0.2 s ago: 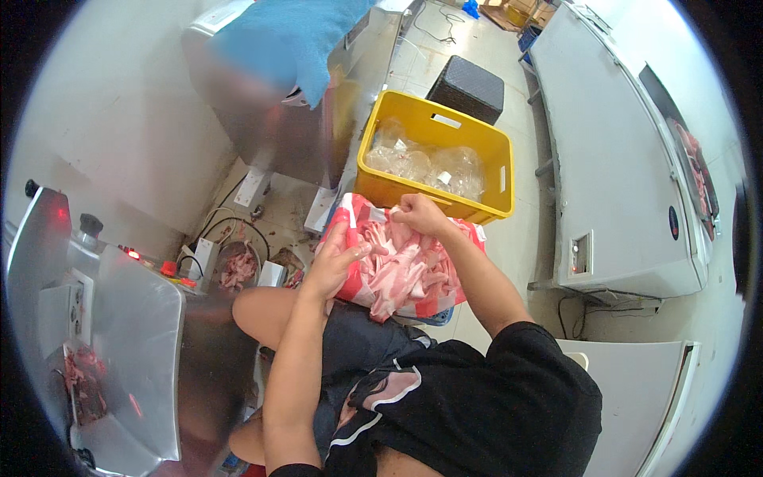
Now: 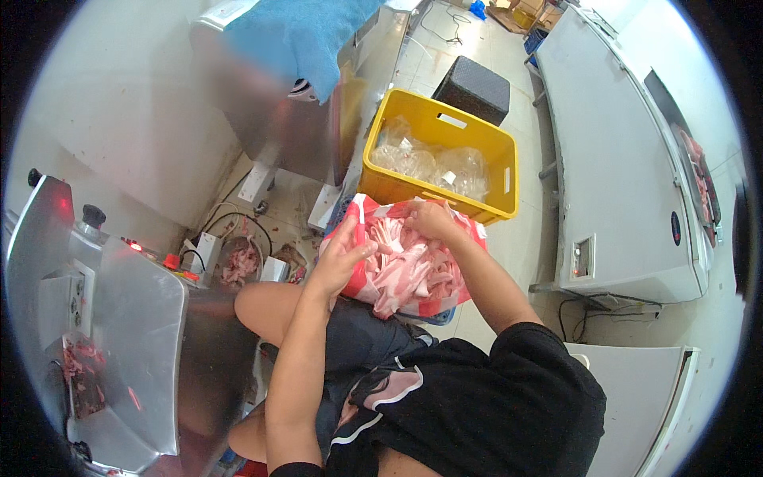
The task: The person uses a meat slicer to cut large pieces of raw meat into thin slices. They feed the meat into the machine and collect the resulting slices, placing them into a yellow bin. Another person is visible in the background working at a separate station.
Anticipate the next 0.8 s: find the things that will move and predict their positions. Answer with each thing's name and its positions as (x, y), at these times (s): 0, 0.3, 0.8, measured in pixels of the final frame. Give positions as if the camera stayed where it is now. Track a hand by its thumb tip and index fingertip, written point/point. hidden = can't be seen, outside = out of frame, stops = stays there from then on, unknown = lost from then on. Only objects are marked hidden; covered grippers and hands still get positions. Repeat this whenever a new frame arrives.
left hand: (371, 243)/(361, 213) (367, 250)/(363, 217) (364, 260)/(367, 240)
right hand: (408, 220)/(413, 212) (396, 248)/(390, 224) (374, 283)/(355, 267)

